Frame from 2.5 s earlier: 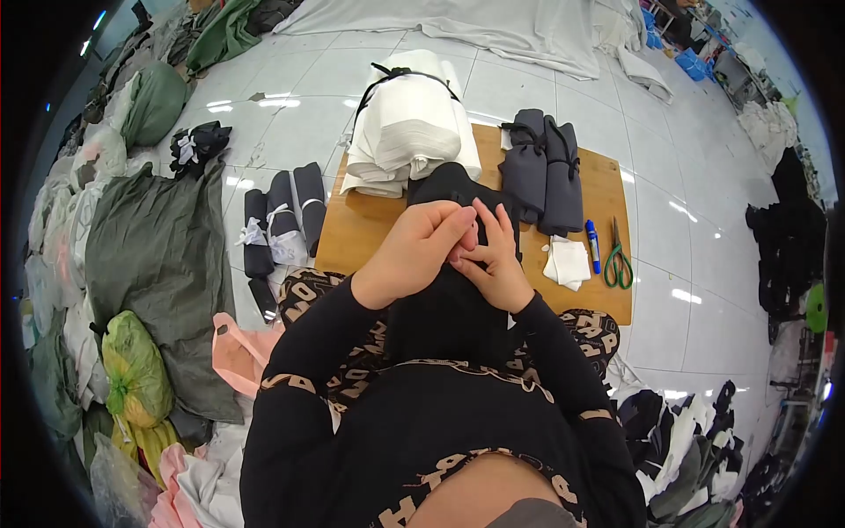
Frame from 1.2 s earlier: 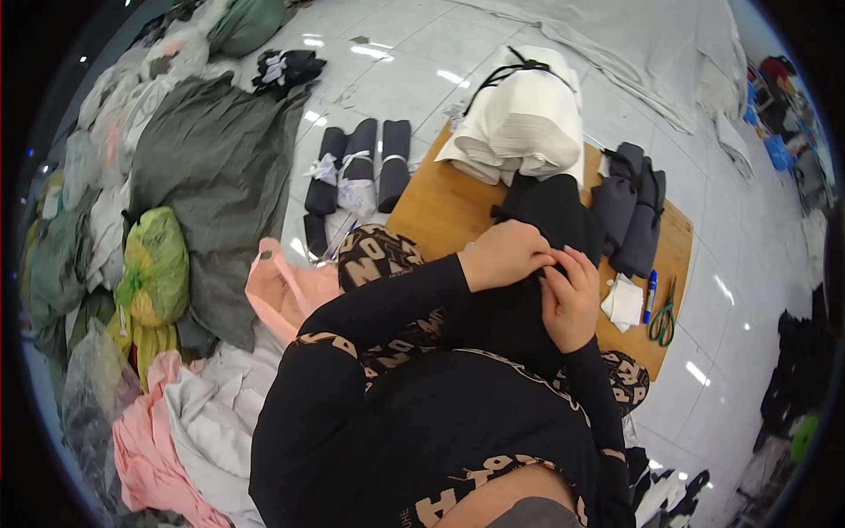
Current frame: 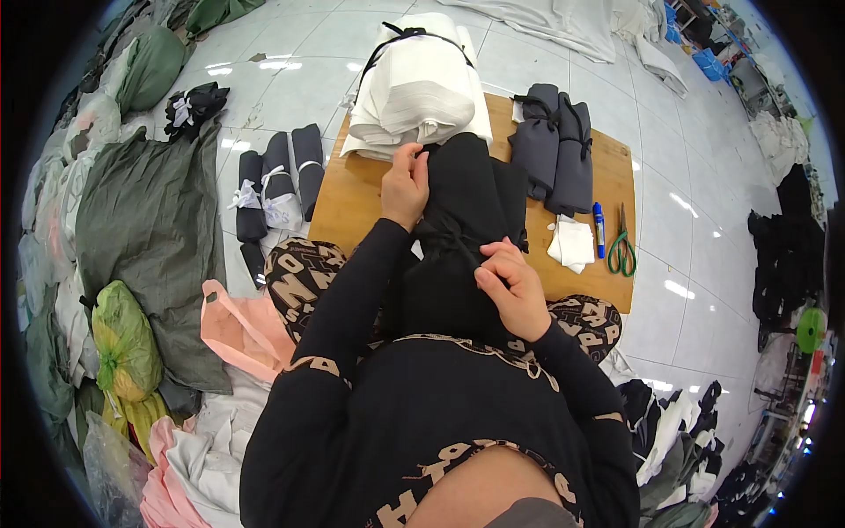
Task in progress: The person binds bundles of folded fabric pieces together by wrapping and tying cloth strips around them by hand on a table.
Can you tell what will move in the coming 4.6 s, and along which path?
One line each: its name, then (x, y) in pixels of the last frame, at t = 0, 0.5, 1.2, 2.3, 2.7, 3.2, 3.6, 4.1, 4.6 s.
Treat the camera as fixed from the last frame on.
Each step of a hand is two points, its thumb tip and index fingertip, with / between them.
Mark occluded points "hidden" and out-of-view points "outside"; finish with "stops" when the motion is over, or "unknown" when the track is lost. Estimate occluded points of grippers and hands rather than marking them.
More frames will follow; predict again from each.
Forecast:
black fabric bundle: (459, 238) (458, 244) hidden hidden (635, 205) (558, 126) (561, 139) stops
gray fabric roll with black tie: (535, 139) (535, 139) (535, 139) (467, 222) (453, 208) stops
gray fabric roll with black tie: (572, 154) (572, 154) (572, 154) (519, 227) (489, 252) stops
left hand: (426, 157)/(420, 152) (412, 231)/(435, 240) (618, 183)/(607, 159) (519, 305)/(510, 252) (586, 236)/(564, 173) (549, 175)/(526, 174) (615, 245)/(592, 258) (693, 453)/(677, 483) (692, 462)/(668, 494)
right hand: (481, 274)/(483, 278) (522, 262)/(512, 254) unknown

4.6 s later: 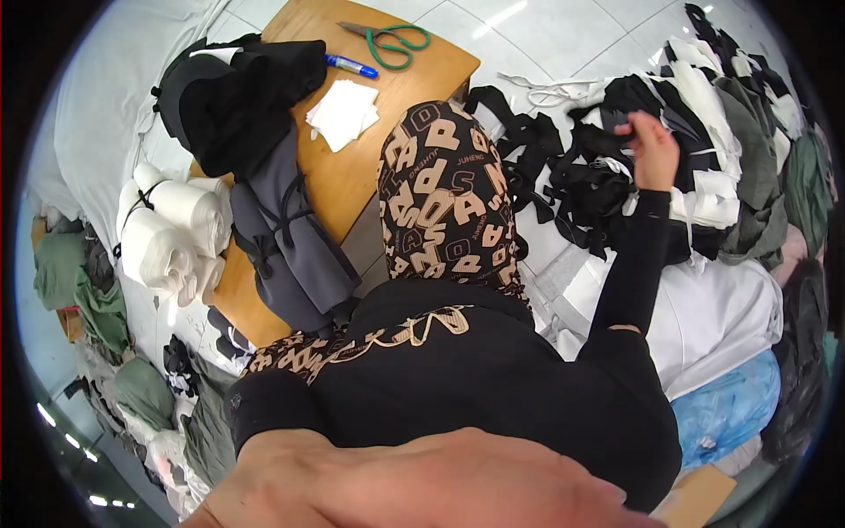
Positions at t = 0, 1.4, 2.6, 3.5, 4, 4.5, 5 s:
gray fabric roll with black tie: (261, 251) (257, 247) (264, 246) (285, 226) (295, 254) (268, 379) (273, 434)
gray fabric roll with black tie: (301, 231) (301, 231) (275, 243) (270, 196) (256, 215) (218, 344) (218, 344)
black cloth strip: hidden (257, 249) (175, 334) (175, 334) (175, 334) (199, 258) (235, 222)
left hand: outside (297, 277)/(259, 280) (281, 286)/(253, 293) (293, 266)/(296, 250) (279, 285)/(293, 265) (264, 410)/(258, 385) (283, 457)/(269, 442)
right hand: (637, 118)/(631, 110) (422, 190)/(402, 146) (282, 222)/(289, 225) (294, 185)/(295, 192) (286, 192)/(288, 201) (277, 185)/(267, 163) (254, 293)/(256, 290)

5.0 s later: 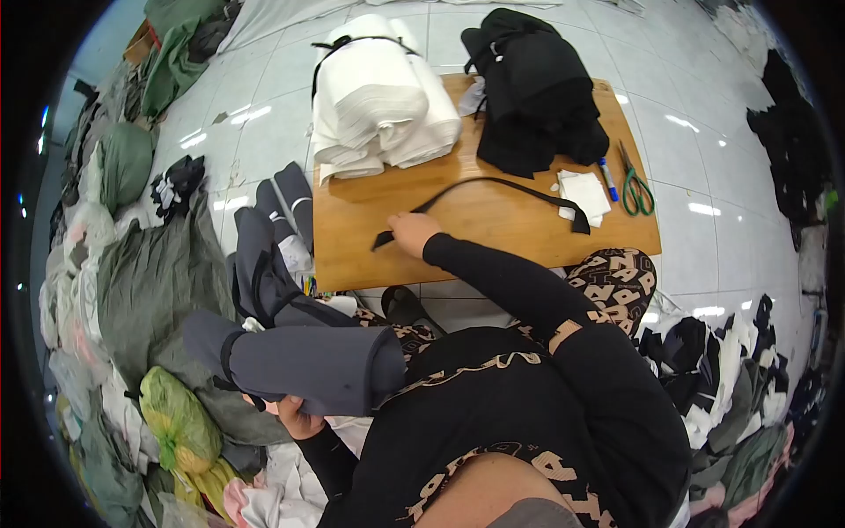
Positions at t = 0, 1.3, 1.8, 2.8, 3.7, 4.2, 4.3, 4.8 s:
gray fabric roll with black tie: (291, 362) (402, 243) (434, 238) stops
gray fabric roll with black tie: (268, 277) (551, 228) (492, 222) (440, 188) (485, 279) stops
black cloth strip: (486, 180) (371, 247) stops
gray fabric roll with white tie: (297, 199) (297, 199) (297, 199) (297, 199) (385, 167) (457, 197) (440, 189) (442, 182)
left hand: (295, 398)/(286, 368) (427, 287)/(423, 250) (442, 252)/(414, 233) (256, 214)/(247, 225) (366, 283)/(336, 222) (275, 229)/(262, 234) (284, 231)/(263, 234) (268, 224)/(269, 228)
right hand: (397, 231)/(397, 229) (556, 223)/(540, 187) (503, 244)/(519, 205) (439, 250)/(451, 199) (316, 193)/(352, 123) (462, 235)/(480, 171) (465, 232)/(473, 170) (463, 226)/(496, 172)

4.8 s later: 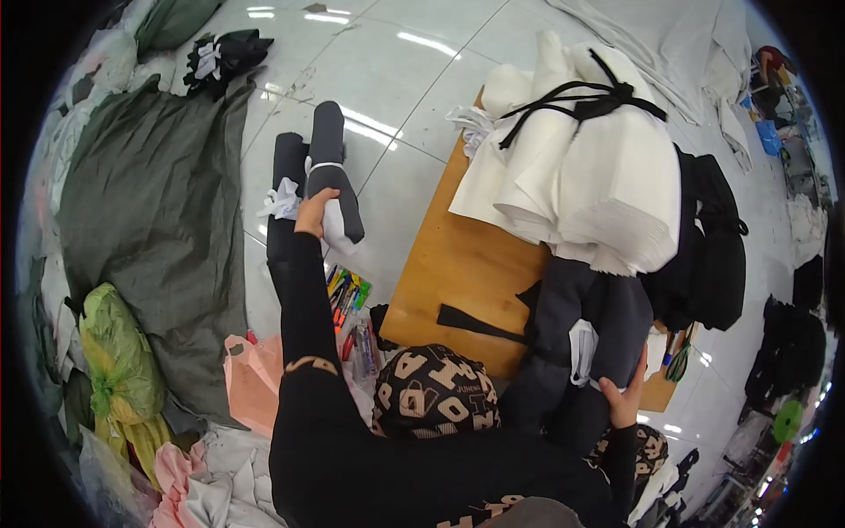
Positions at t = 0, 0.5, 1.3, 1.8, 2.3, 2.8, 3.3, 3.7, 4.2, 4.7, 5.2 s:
black cloth strip: (491, 330) (491, 330) (491, 330) (491, 330) (491, 330) (491, 330) (491, 330) (491, 330) (633, 362) (653, 385) (617, 401)
gray fabric roll with white tie: (621, 343) (627, 383) (622, 382) (627, 374) (627, 374) (627, 374) (627, 374) hidden hidden hidden hidden
gray fabric roll with white tie: (330, 172) (563, 342) (583, 350) (586, 359) (586, 359) (586, 359) (586, 359) hidden hidden hidden hidden
gray fabric roll with white tie: (284, 195) (284, 195) (284, 195) (284, 195) (290, 197) (489, 310) (690, 444) (617, 382) (569, 359) stops
left hand: (336, 194)/(330, 195) (555, 442)/(565, 399) (593, 367)/(572, 330) (250, 238)/(241, 239) (308, 218)/(285, 220) (455, 477)/(502, 429) (612, 447)/(642, 419) (621, 399)/(623, 383) (537, 352)/(505, 340) (492, 316)/(502, 327) (605, 419)/(607, 413)
right hand: (602, 382)/(645, 341) (636, 383)/(651, 346) (616, 385)/(649, 349) (677, 423)/(685, 421) (673, 446)/(664, 446) (629, 484)/(613, 398) (701, 482)/(697, 447) (619, 436)/(668, 393) (672, 381)/(672, 376) (706, 395)/(700, 392) (663, 408)/(649, 419)

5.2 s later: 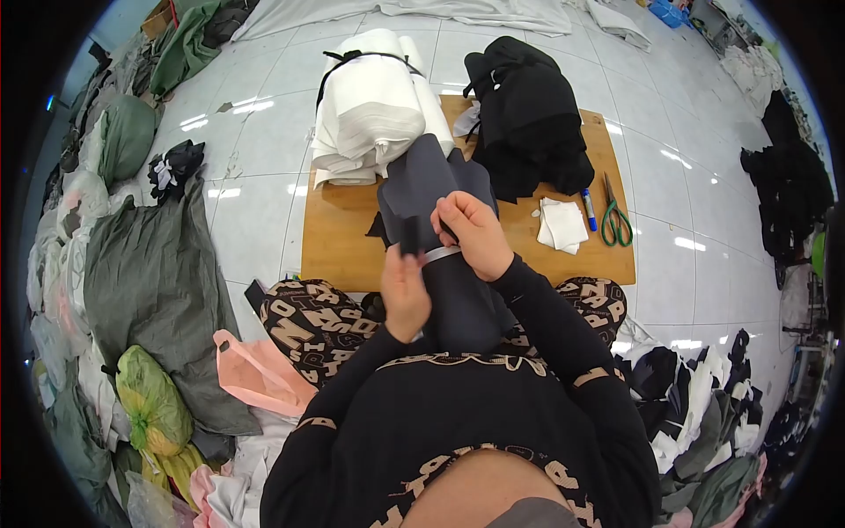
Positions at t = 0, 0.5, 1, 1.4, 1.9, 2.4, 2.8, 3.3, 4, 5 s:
black cloth strip: (422, 235) (417, 246) (429, 237) (419, 237) (432, 240) (416, 259) (407, 237) (404, 251) (399, 243) (409, 255)
gray fabric roll with white tie: (442, 257) (442, 257) (442, 257) (431, 250) (433, 250) (427, 234) (435, 192) (434, 206) (433, 210) (431, 249)
left hand: (407, 250)/(412, 246) (417, 269)/(421, 252) (415, 243)/(422, 240) (406, 230)/(413, 231) (425, 252)/(422, 243) (410, 248)/(421, 252) (451, 274)/(436, 261) (411, 246)/(409, 253) (418, 241)/(406, 236) (410, 234)/(398, 249)
right hand: (439, 207)/(440, 227) (387, 226)/(401, 231) (430, 273)/(401, 189) (426, 257)/(434, 219) (449, 252)/(446, 246) (430, 264)/(418, 238) (426, 232)/(427, 228) (447, 270)/(438, 260) (435, 270)/(438, 272) (417, 275)/(414, 284)

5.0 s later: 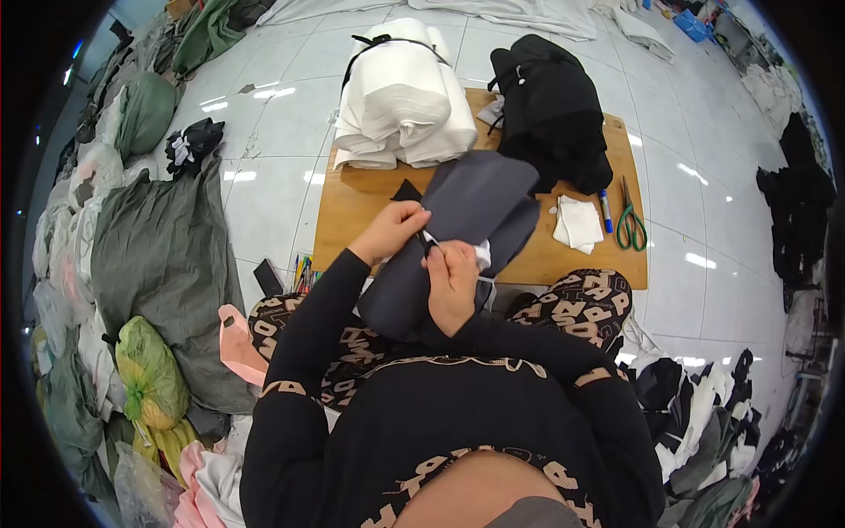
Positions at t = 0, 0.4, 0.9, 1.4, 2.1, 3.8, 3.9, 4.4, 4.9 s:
black cloth strip: (425, 239) (430, 249) (437, 226) (421, 214) (436, 223) (423, 223) (433, 231) (471, 247) (471, 242)
gray fabric roll with white tie: (446, 238) (451, 236) (430, 231) (427, 212) (434, 235) (432, 222) (436, 231) (457, 261) (467, 262)
left hand: (428, 216)/(415, 230) (438, 216)/(420, 225) (424, 172)/(421, 190) (397, 153)/(393, 157) (416, 242)/(385, 196) (393, 162)/(392, 169) (401, 177)/(393, 183) (448, 175)/(458, 196) (457, 190)/(463, 212)
right hand: (433, 255)/(430, 265) (434, 260)/(425, 273) (453, 215)/(446, 232) (429, 224)/(421, 243) (458, 199)/(462, 218) (441, 231)/(441, 257) (456, 252)/(455, 278) (538, 183)/(518, 200) (479, 250)/(482, 240)

